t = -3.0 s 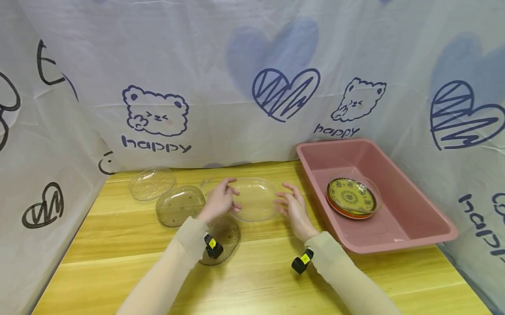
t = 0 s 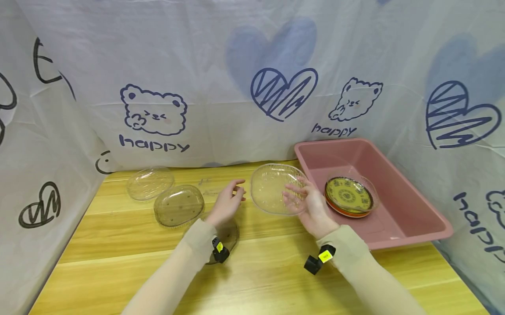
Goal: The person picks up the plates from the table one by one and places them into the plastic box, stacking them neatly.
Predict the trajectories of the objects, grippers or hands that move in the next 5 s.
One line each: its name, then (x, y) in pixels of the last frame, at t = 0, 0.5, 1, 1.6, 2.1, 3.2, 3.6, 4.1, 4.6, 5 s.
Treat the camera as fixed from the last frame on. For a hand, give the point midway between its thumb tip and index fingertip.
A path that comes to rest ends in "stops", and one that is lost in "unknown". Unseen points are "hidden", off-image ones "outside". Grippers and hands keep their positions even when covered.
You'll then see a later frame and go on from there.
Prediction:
clear plastic plate: (279, 188) (301, 177) (327, 169) (347, 168) (352, 170) (356, 180) (355, 182) (354, 183) (353, 185) (352, 188)
left hand: (244, 182) (261, 180) (282, 181) (308, 193) (329, 210) stops
right hand: (295, 182) (316, 172) (338, 166) (356, 165) (361, 167) (364, 174) (363, 175) (362, 175) (365, 175) (370, 174)

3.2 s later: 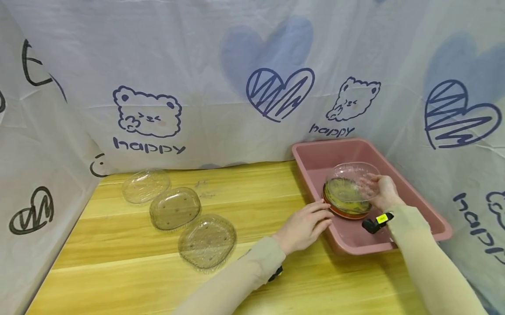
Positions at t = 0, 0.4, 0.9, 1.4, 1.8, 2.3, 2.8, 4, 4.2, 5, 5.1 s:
clear plastic plate: (353, 181) (352, 183) (351, 184) (350, 186) (350, 189) (349, 191) stops
left hand: (326, 216) (326, 215) (326, 215) (326, 216) (326, 215) (326, 215) (327, 215) (301, 201) (284, 198) (213, 210) (208, 213)
right hand: (363, 174) (361, 175) (360, 176) (364, 176) (368, 175) (368, 176) (368, 175) (340, 158) (328, 156) (267, 183) (262, 188)

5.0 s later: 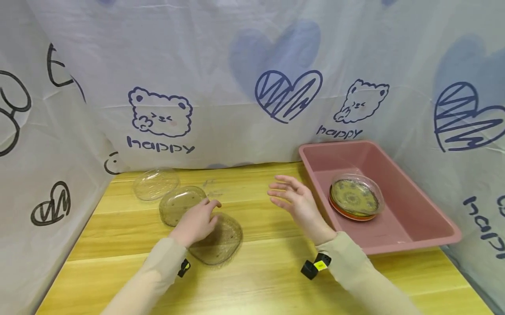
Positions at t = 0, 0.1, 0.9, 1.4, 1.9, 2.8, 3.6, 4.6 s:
smoky brown transparent plate: (215, 238) (215, 238) (215, 238) (215, 238) (218, 238) (234, 239) (240, 235) (241, 219)
left hand: (220, 208) (215, 211) (209, 224) (204, 221) (207, 223) (225, 224) (224, 226) (224, 207)
right hand: (274, 182) (269, 187) (258, 204) (259, 206) (260, 207) (267, 207) (265, 206) (270, 203)

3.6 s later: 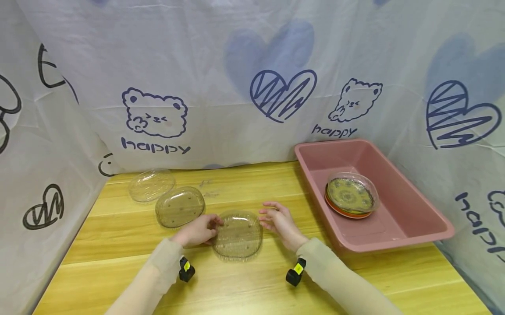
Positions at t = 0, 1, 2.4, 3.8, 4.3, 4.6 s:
smoky brown transparent plate: (237, 234) (237, 218) (251, 206) (257, 208) (259, 205) (262, 201)
left hand: (221, 226) (221, 207) (230, 193) (231, 194) (230, 191) (233, 189)
right hand: (262, 206) (266, 203) (265, 196) (268, 201) (272, 200) (275, 196)

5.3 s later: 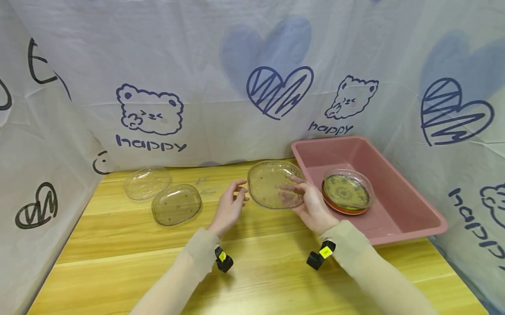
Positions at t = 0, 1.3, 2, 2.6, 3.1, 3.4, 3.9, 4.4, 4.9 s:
smoky brown transparent plate: (277, 185) (340, 161) (349, 167) (354, 169) (353, 175) (352, 178) (350, 181) stops
left hand: (245, 183) (301, 190) (327, 208) (324, 212) (324, 211) unknown
right hand: (289, 180) (346, 160) (355, 166) (359, 169) (358, 171) (356, 173) (358, 174) (361, 175) (365, 180)

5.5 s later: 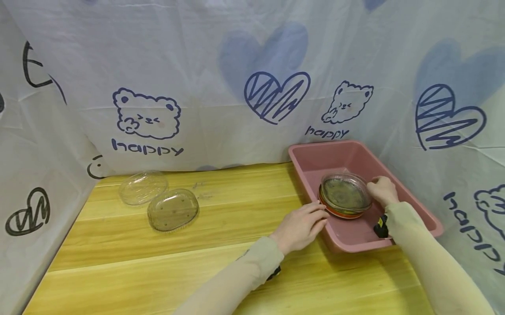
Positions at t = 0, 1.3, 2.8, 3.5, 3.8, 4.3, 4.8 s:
left hand: (322, 215) (322, 215) (270, 191) (207, 184) (185, 186) (155, 194) (149, 203)
right hand: (364, 181) (358, 187) (310, 157) (262, 170) (249, 178) (241, 188) (238, 198)

